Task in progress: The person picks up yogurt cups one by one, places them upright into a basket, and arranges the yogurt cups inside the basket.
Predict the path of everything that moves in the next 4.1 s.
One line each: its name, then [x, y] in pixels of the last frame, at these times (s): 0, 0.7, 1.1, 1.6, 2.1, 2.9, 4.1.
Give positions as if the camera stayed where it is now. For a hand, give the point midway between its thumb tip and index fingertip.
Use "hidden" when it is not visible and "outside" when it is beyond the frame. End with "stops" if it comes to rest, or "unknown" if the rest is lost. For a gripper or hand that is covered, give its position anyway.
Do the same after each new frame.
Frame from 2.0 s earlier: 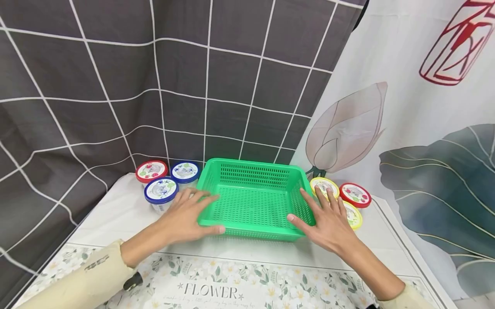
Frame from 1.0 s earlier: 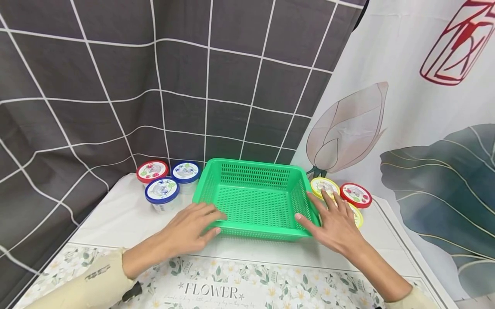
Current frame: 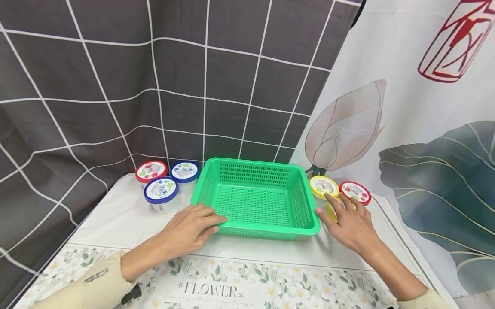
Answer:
yogurt cup with yellow lid: [343, 217] [343, 217] [343, 217] [339, 218] [341, 219] [341, 215] [337, 202]
right hand: [326, 203] [334, 206] [335, 207] [335, 207] [335, 209] [335, 205] [333, 188]

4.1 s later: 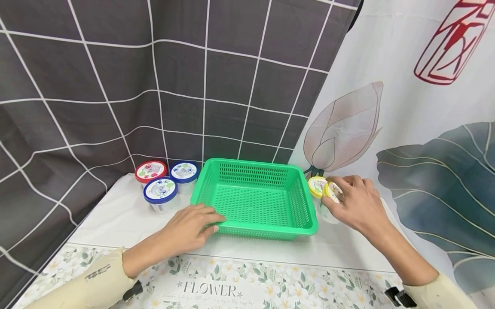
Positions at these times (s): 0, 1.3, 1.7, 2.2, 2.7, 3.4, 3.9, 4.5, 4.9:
yogurt cup with yellow lid: [334, 201] [315, 191] [306, 195] [298, 199] [293, 206] [289, 210] [286, 212] stops
right hand: [331, 188] [315, 182] [306, 188] [297, 194] [289, 201] [283, 205] [279, 209] stops

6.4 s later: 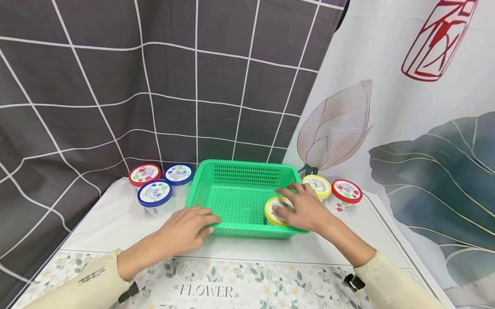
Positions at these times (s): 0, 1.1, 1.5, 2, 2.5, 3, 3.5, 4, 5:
right hand: [279, 201] [308, 190] [318, 188] [327, 189] [335, 191] [337, 189] [340, 190] [340, 188] [340, 185]

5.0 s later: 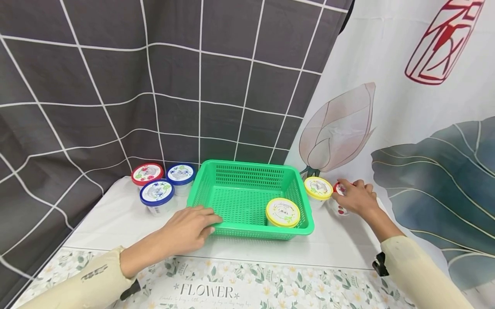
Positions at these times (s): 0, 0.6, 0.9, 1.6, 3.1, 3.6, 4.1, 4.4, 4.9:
yogurt cup with red lid: [345, 198] [346, 196] [348, 194] [350, 188] [330, 175] [325, 172] [319, 170] [315, 169] [309, 170]
right hand: [341, 187] [346, 184] [348, 182] [351, 175] [332, 165] [328, 162] [323, 159] [318, 159] [311, 160]

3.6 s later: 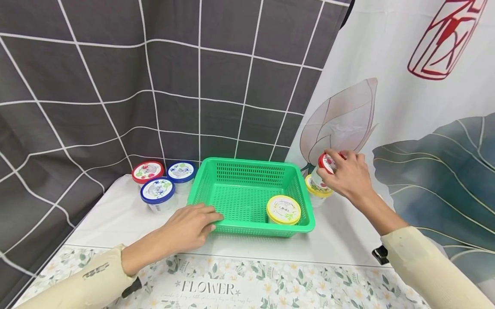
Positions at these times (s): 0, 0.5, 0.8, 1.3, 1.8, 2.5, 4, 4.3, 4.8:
yogurt cup with red lid: [326, 170] [320, 167] [316, 166] [310, 168] [303, 168] [294, 168] [279, 181] stops
right hand: [329, 160] [324, 157] [319, 157] [312, 158] [304, 159] [293, 161] [275, 176] stops

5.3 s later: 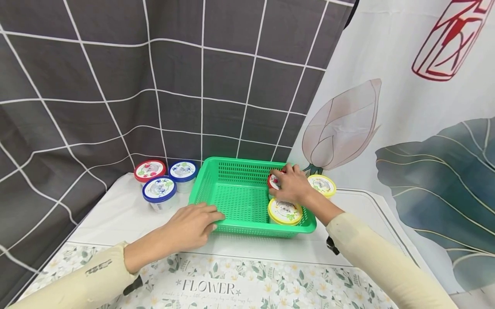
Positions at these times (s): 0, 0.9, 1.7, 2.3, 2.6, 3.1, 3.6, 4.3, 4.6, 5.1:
right hand: [273, 181] [271, 181] [276, 177] [287, 175] [292, 173] [300, 172] [309, 171] [315, 177] stops

